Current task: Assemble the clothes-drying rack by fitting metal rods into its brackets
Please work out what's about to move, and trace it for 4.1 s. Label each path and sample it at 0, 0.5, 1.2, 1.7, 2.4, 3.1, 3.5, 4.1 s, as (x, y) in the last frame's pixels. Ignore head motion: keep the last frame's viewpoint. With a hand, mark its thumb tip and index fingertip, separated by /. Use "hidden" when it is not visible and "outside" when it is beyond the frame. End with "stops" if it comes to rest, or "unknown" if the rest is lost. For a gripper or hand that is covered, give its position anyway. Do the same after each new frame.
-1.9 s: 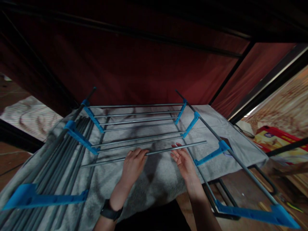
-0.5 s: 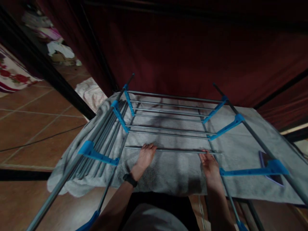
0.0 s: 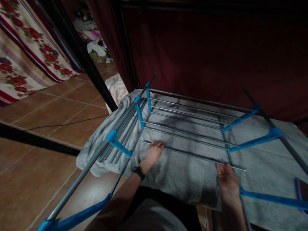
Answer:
gray metal rod: (190, 155) (191, 156) (192, 156) (191, 155) (188, 152) (186, 153) (185, 152) (182, 151)
left hand: (161, 149)/(164, 149) (153, 147)/(158, 144) (155, 148)/(161, 144) (152, 146)/(158, 142) (148, 140)/(144, 139) (150, 141)/(146, 142) stops

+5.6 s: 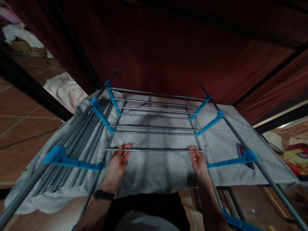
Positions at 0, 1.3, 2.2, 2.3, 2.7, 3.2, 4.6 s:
gray metal rod: (155, 150) (164, 152) (160, 149) (160, 150) (157, 149) (154, 148) (152, 149)
left hand: (123, 148)/(123, 145) (122, 148)/(118, 148) (123, 146)/(118, 147) (125, 146)/(119, 147) (136, 148)/(132, 147) (138, 149)/(134, 148) (144, 147)/(139, 149)

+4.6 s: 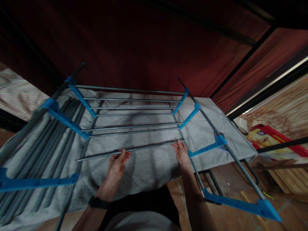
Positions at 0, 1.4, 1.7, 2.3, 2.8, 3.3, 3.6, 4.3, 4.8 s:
gray metal rod: (136, 150) (143, 149) (143, 150) (146, 145) (128, 137) (114, 129) (150, 133) (134, 150) (137, 150)
left hand: (127, 149)/(121, 152) (133, 151)/(124, 152) (133, 152)/(124, 152) (131, 146)/(126, 148) (133, 139)/(133, 137) (114, 137)/(124, 119) (145, 140)/(156, 125) (137, 153)/(147, 146) (134, 152)/(142, 148)
right hand: (177, 140)/(180, 144) (178, 143)/(180, 142) (178, 143)/(180, 142) (180, 143)/(183, 144) (171, 146)/(173, 145) (156, 153)/(158, 150) (160, 152)/(162, 149) (166, 147)/(167, 146) (173, 141)/(175, 143)

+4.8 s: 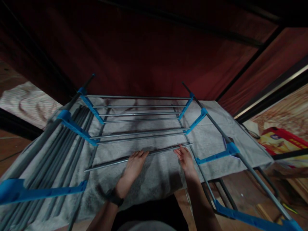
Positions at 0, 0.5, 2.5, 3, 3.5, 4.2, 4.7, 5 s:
gray metal rod: (143, 156) (141, 157) (153, 153) (158, 155) (157, 153) stops
left hand: (140, 159)/(149, 154) (127, 162)/(133, 157) (132, 167)/(138, 160) (118, 178)/(114, 170) (118, 186)/(111, 176) (108, 180)/(113, 169) (107, 165)/(111, 163) (105, 167)/(110, 164)

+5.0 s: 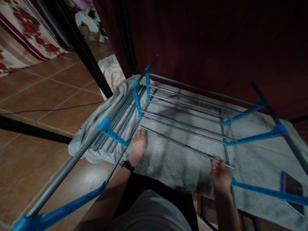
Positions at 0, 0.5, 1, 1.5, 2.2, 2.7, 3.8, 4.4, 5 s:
gray metal rod: (183, 145) (183, 145) (183, 145) (182, 146) (185, 144) (187, 144) (193, 149) (193, 149) (191, 147)
left hand: (142, 136)/(145, 135) (132, 154)/(134, 156) (147, 141)/(146, 142) (151, 133)/(146, 135) (149, 128)/(145, 130) (149, 134)/(151, 129) (155, 136)/(156, 134) (154, 135)/(151, 127) (154, 128)/(152, 130)
right hand: (220, 161)/(222, 163) (220, 161)/(222, 163) (221, 160)/(222, 163) (217, 156)/(219, 157) (204, 150)/(204, 153) (205, 150)/(205, 153) (220, 159)/(223, 160) stops

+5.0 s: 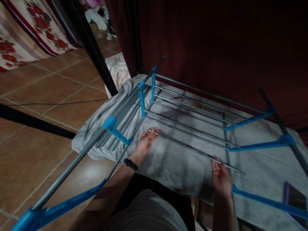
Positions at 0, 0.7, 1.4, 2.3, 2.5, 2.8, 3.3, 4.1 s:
gray metal rod: (193, 150) (188, 148) (183, 142) (181, 142) (180, 142) (178, 140) (178, 138) (192, 150)
left hand: (157, 129)/(154, 130) (152, 127)/(149, 127) (157, 128)/(152, 130) (154, 129)/(151, 130) (156, 129)/(151, 131) (164, 127)/(161, 128) (175, 132)/(170, 130) (152, 131)/(150, 128)
right hand: (221, 162)/(222, 165) (224, 164)/(225, 164) (229, 157)/(229, 160) (235, 159)/(237, 164) (232, 162)/(234, 164) (226, 163)/(228, 166) (222, 164)/(224, 166) (219, 166)/(221, 163)

